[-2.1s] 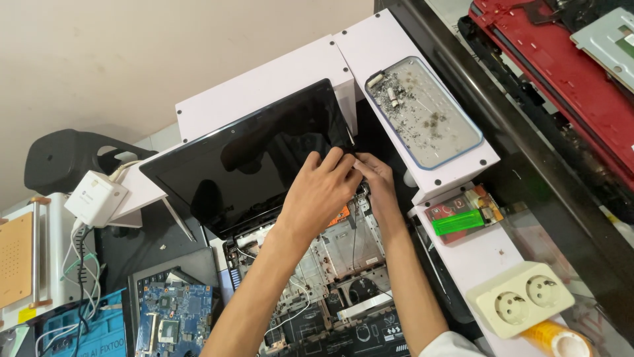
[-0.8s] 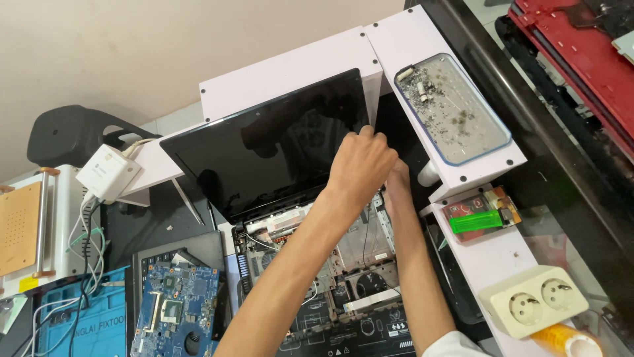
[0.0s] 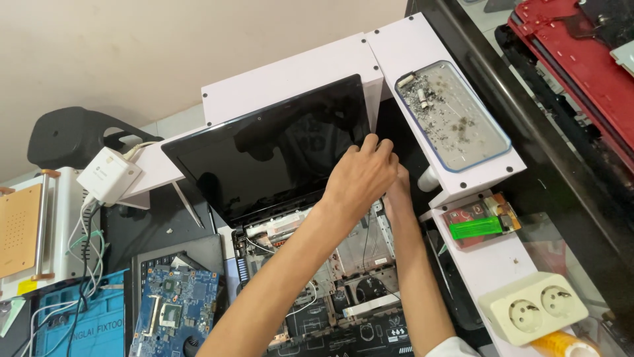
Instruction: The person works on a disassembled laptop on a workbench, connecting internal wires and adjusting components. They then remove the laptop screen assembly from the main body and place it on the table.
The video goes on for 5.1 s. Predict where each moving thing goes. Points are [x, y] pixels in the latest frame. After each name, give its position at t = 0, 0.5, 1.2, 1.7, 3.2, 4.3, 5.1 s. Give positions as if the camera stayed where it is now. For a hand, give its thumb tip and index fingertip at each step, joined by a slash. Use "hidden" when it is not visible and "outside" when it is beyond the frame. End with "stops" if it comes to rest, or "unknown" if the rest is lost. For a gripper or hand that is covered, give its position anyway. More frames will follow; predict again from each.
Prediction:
black laptop screen assembly: [273, 150] [273, 149] [273, 148] [269, 147] [279, 152] [286, 146] [286, 147]
black-handled screwdriver: hidden hidden hidden hidden [291, 222] [213, 262] [230, 265]
left hand: [380, 171]/[378, 166] [376, 169]/[375, 164] [366, 175]/[367, 168] [355, 169]/[355, 164] [283, 222]/[281, 224] [219, 273]/[216, 282] [235, 274]/[228, 281]
right hand: [382, 161]/[377, 158] [382, 162]/[375, 155] [379, 162]/[371, 153] [376, 158]/[371, 152] [338, 213]/[336, 207] [369, 156]/[368, 168] [369, 161]/[374, 172]

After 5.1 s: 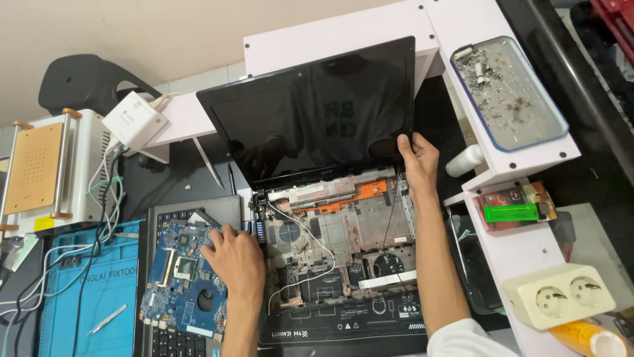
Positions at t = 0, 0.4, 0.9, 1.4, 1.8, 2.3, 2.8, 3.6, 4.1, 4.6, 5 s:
black laptop screen assembly: [317, 113] [316, 118] [316, 116] [322, 120] [315, 132] [329, 188] [332, 195] [334, 188] [338, 188] stops
black-handled screwdriver: [248, 226] hidden hidden hidden hidden hidden hidden hidden hidden [263, 241] [263, 241]
left hand: [252, 235]/[244, 242] [243, 204]/[232, 197] [251, 176]/[240, 166] [237, 176]/[225, 167] [232, 190]/[224, 180] [250, 233]/[245, 227] [258, 229]/[249, 227] [270, 224]/[250, 221] [277, 224]/[254, 218] [383, 242]/[387, 218] [391, 240]/[390, 214]
right hand: [400, 136]/[402, 149] [401, 140]/[398, 141] [404, 140]/[401, 142] [416, 141]/[414, 135] [415, 150]/[408, 143] [419, 200]/[411, 195] [415, 200]/[417, 190] [418, 234]/[425, 221] [416, 234]/[432, 227] stops

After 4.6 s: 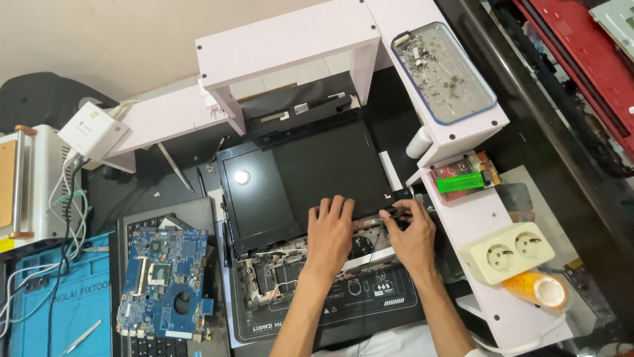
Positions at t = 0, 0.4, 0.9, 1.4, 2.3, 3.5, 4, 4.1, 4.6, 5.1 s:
black laptop screen assembly: [304, 181] [304, 179] [305, 178] [298, 185] [305, 178] [302, 173] [304, 167] [303, 167] [302, 176] [299, 175]
black-handled screwdriver: [229, 233] [229, 233] [229, 233] [224, 231] [217, 227] [360, 184] [379, 171] hidden hidden hidden
left hand: [350, 226]/[351, 203] [358, 223]/[354, 198] [306, 208]/[298, 198] [209, 239]/[204, 239] [226, 238]/[217, 251] [325, 195]/[339, 179] [343, 187]/[355, 172] [351, 183]/[362, 169] [413, 191]/[416, 181] [404, 182]/[404, 181]
right hand: [382, 213]/[397, 205] [381, 214]/[396, 206] [383, 213]/[393, 200] [374, 215]/[379, 200] [381, 208]/[392, 179] [373, 209]/[388, 181] [376, 207]/[389, 179] [375, 208]/[390, 179] [384, 213]/[397, 192] [378, 217]/[389, 199]

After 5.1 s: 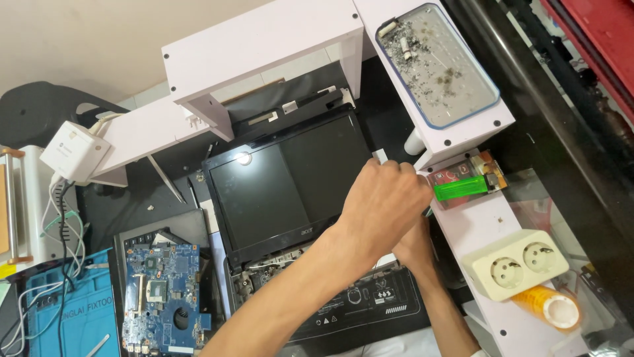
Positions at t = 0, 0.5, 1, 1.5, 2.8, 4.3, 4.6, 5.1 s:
black-handled screwdriver: hidden hidden hidden hidden hidden [260, 284] [247, 307] [262, 323]
left hand: [399, 198]/[399, 198] [402, 204]/[403, 193] [389, 211]/[387, 204] [394, 209]/[397, 192] [357, 202]/[361, 191] [255, 293]/[252, 289] [242, 313]/[239, 310] [254, 339]/[252, 334]
right hand: [379, 226]/[390, 204] [381, 218]/[392, 195] [381, 221]/[391, 196] [377, 220]/[386, 200] [377, 219]/[391, 198] [305, 274]/[294, 264] [308, 285]/[297, 270] [322, 306]/[310, 292]

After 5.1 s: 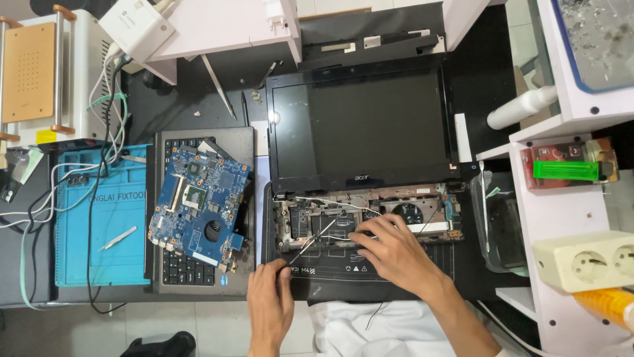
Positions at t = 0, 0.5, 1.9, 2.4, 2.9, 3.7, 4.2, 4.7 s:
black-handled screwdriver: [295, 257] [301, 276] [246, 241] [257, 209] [259, 199] [224, 203] [241, 190] [271, 183]
thin white laptop wire: [349, 239] [349, 244] [355, 252] [360, 257] [385, 261] stops
left hand: [286, 270]/[284, 265] [291, 284]/[290, 277] [251, 267]/[247, 262] [262, 220]/[255, 224] [267, 212]/[256, 223] [204, 217]/[203, 203] [213, 210]/[223, 190] [247, 206]/[253, 188]
right hand: [362, 254]/[354, 238] [363, 254]/[355, 244] [365, 257]/[366, 252] [366, 261]/[370, 255] [380, 247]/[380, 240] [341, 198]/[332, 170] [338, 195]/[332, 173] [342, 194]/[338, 172]

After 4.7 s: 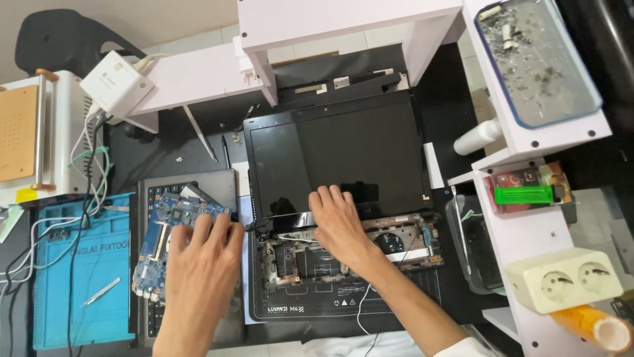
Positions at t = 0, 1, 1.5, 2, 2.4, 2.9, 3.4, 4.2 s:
left hand: [225, 252]/[231, 234] [221, 251]/[234, 220] [225, 241]/[234, 223] [233, 241]/[239, 226] [232, 240]/[237, 225] [214, 235]/[222, 215] [234, 240]/[241, 220] [230, 240]/[239, 212]
right hand: [321, 229]/[315, 209] [324, 233]/[317, 210] [327, 228]/[316, 213] [324, 233]/[315, 216] [321, 233]/[314, 214] [308, 230]/[303, 214] [315, 232]/[305, 213] [308, 238]/[302, 214]

